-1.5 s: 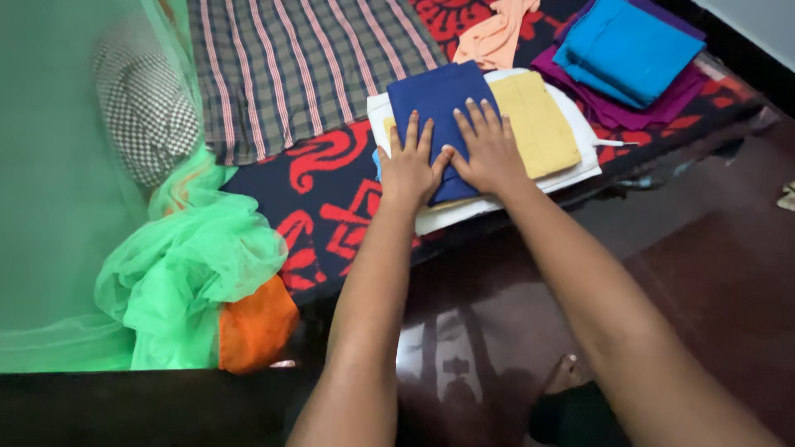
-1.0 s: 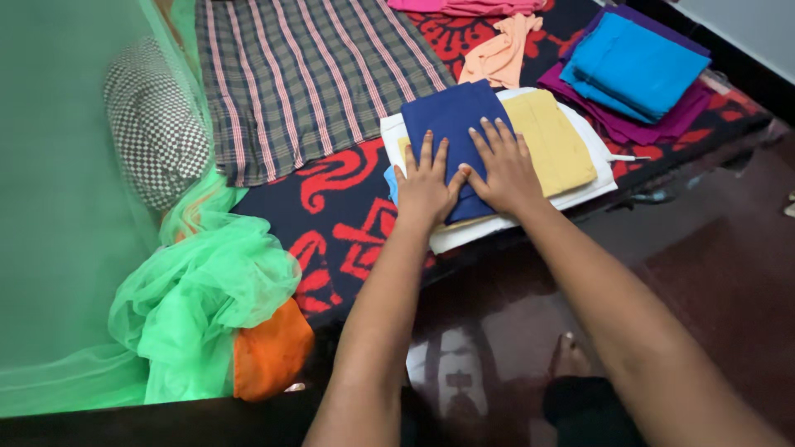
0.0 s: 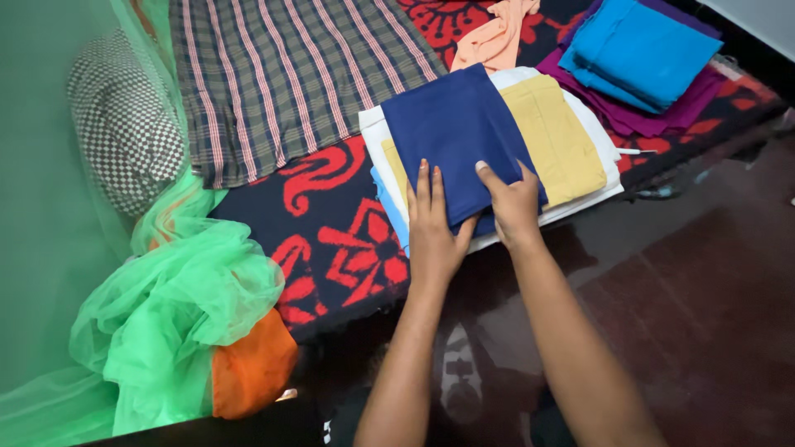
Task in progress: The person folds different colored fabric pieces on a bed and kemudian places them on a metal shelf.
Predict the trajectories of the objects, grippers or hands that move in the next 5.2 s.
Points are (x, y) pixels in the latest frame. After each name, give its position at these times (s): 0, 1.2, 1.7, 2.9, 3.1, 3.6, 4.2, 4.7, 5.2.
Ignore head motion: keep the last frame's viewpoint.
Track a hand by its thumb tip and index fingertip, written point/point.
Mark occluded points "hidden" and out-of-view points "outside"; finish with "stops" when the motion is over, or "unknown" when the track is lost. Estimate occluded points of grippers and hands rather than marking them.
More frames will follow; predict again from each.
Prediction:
navy blue folded cloth: (461, 147) (413, 155) (421, 156) (445, 159) (432, 146) (478, 142) (472, 142) (476, 142) (468, 143)
left hand: (476, 217)/(433, 168) (333, 198)/(329, 180) (307, 205)/(339, 180) (375, 206)/(373, 199) (360, 191)/(348, 172) (400, 178)/(382, 169) (405, 187)/(375, 193) (390, 170)/(376, 175) (398, 191)/(378, 182)
right hand: (480, 165)/(485, 152) (482, 158)/(500, 150) (382, 239)/(391, 199) (520, 169)/(530, 152) (527, 162)/(541, 139) (568, 163)/(605, 142) (442, 234)/(442, 179) (452, 230)/(444, 176) (474, 215)/(455, 193)

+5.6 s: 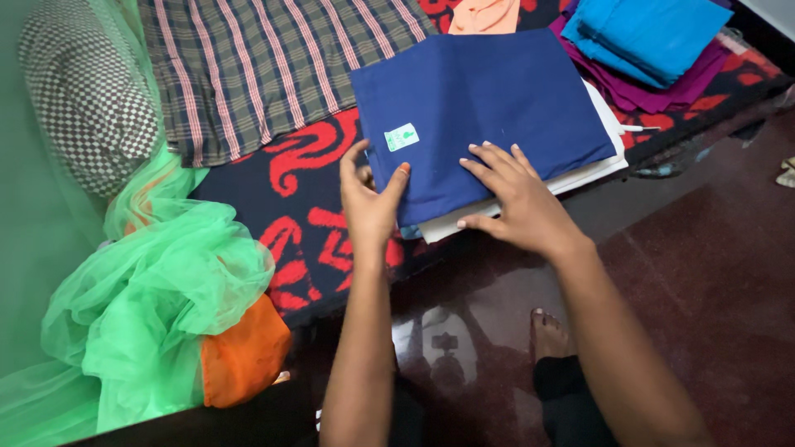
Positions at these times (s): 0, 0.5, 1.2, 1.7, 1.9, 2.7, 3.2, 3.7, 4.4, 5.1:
navy blue folded cloth: (478, 120) (490, 116) (484, 119) (483, 116) (456, 113) (322, 224) (303, 231) stops
yellow folded cloth: (578, 108) (578, 108) (578, 108) (578, 108) (578, 108) (578, 108) (578, 108) (504, 127) (519, 136) (517, 146)
left hand: (406, 167)/(372, 144) (439, 175)/(393, 116) (404, 165)/(399, 159) (398, 165)/(394, 144) (371, 165)/(366, 141) (268, 277)/(240, 257) (331, 196)/(314, 188) (445, 162)/(415, 146) (470, 175)/(449, 150) (437, 165)/(436, 155)
right hand: (461, 227)/(463, 162) (458, 214)/(446, 157) (568, 150)/(621, 125) (550, 129)/(562, 106) (535, 125)/(548, 100) (400, 209)/(396, 216) (404, 226)/(396, 219) (570, 142)/(581, 127) (552, 158)/(558, 130) (496, 229)/(471, 184)

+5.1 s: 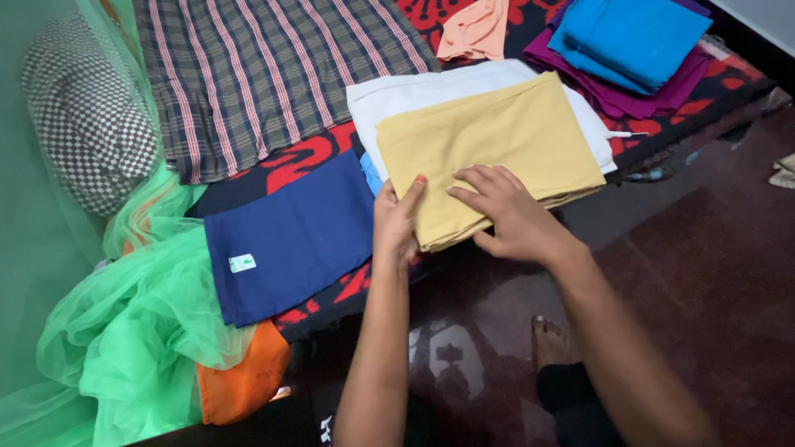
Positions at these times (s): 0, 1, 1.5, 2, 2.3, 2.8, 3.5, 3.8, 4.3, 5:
yellow folded cloth: (487, 155) (503, 153) (556, 163) (549, 153) (468, 166) (457, 172) (460, 171) (448, 169) (332, 194) (297, 255)
left hand: (418, 175)/(418, 166) (421, 184)/(414, 163) (385, 186)/(384, 166) (385, 186)/(386, 168) (367, 173)/(385, 165) (398, 185)/(362, 184) (387, 180)/(369, 191) (373, 187)/(378, 182) (254, 221)/(259, 212) (251, 288)/(235, 281)
right hand: (475, 236)/(449, 193) (611, 129)/(597, 112) (721, 149)/(715, 126) (601, 160)/(620, 121) (469, 239)/(451, 195) (542, 168)/(572, 147) (555, 160)/(538, 162) (533, 169)/(522, 145) (413, 204)/(414, 158) (380, 267)/(365, 247)

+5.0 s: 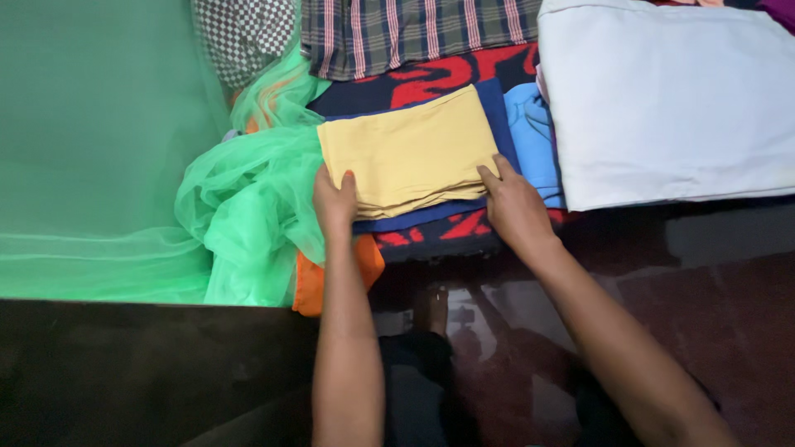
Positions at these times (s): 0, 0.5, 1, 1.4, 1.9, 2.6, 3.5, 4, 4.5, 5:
white folded cloth: (677, 106) (677, 106) (677, 106) (677, 106) (673, 92) outside (718, 103) (704, 98) (723, 103) (670, 132)
left hand: (349, 174)/(334, 162) (364, 177)/(328, 149) (448, 165)/(430, 141) (570, 152)/(547, 149) (570, 138)/(546, 138) (624, 155)/(614, 130) (581, 142)/(568, 115) (557, 141)/(546, 114) (550, 128)/(548, 100) (531, 120)/(524, 114)
right hand: (490, 194)/(481, 168) (491, 194)/(484, 189) (505, 186)/(515, 144) (581, 177)/(610, 117) (661, 178)/(739, 108) outside (745, 154)/(790, 141) (720, 167)/(754, 154) (737, 171)/(779, 155) outside

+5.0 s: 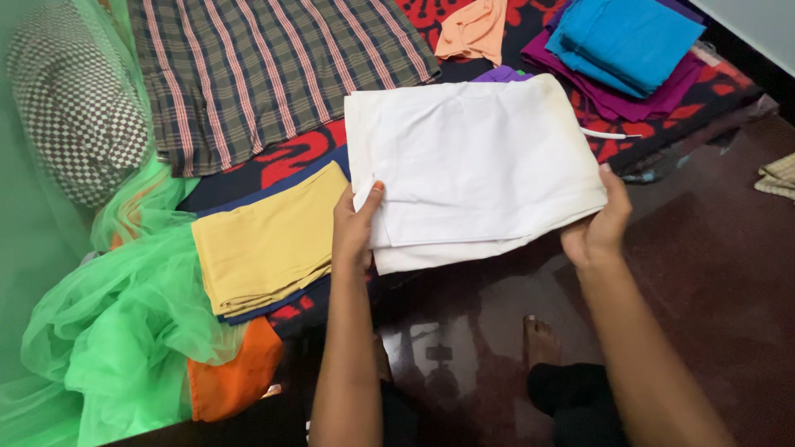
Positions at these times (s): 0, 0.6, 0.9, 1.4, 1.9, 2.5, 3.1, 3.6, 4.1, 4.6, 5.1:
white folded cloth: (472, 171) (429, 157) (305, 188) (284, 243) stops
purple drawstring garment: (502, 75) (502, 75) (502, 75) (502, 75) (502, 75) (477, 140) (499, 142) (570, 130) (477, 156) (515, 154) (661, 72)
left hand: (380, 185)/(379, 179) (331, 181)/(312, 157) (216, 238)/(194, 222) (324, 249)/(289, 227) (326, 236)/(297, 222) (407, 190)/(394, 179) (477, 200)/(466, 189) (413, 184)/(407, 177) (413, 195)/(410, 185) (451, 204)/(442, 212) (441, 206)/(419, 198)
right hand: (607, 169)/(576, 152) (526, 183)/(553, 135) (416, 211)/(435, 157) (373, 262)/(371, 232) (406, 233)/(410, 220) (434, 229)/(443, 197) (494, 193)/(510, 153) (600, 166)/(620, 122) (525, 170)/(521, 156) (528, 167)/(553, 143) (619, 132)/(642, 64)

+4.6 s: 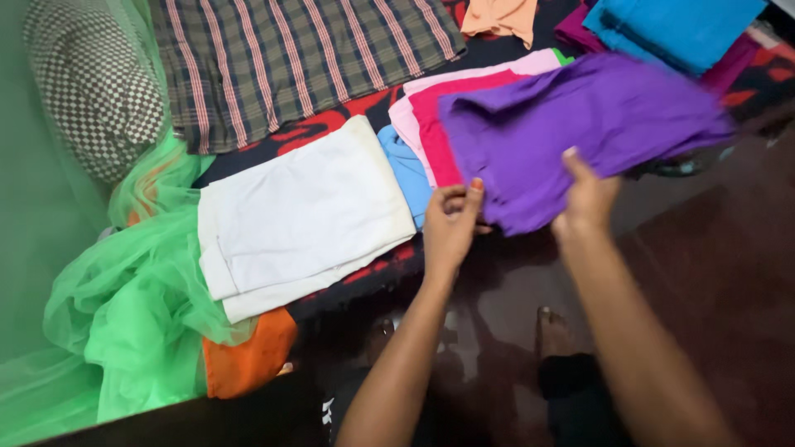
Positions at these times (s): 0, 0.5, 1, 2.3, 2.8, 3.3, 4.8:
purple drawstring garment: (571, 134) (745, 54) (730, 95) stops
crimson pink folded cloth: (437, 124) (437, 124) (437, 124) (588, 111) (508, 146) (537, 191) (316, 213)
left hand: (482, 186)/(471, 193) (470, 187)/(447, 177) (469, 187)/(442, 175) (484, 194)/(469, 178) (492, 205)/(471, 169) (527, 242)/(504, 167) (308, 231)/(281, 200)
right hand: (565, 152)/(593, 129) (665, 122)/(701, 48) (632, 151)/(633, 124) (622, 150)/(653, 126) (583, 172)/(571, 164) (548, 196)/(536, 179) (353, 214)/(360, 174)

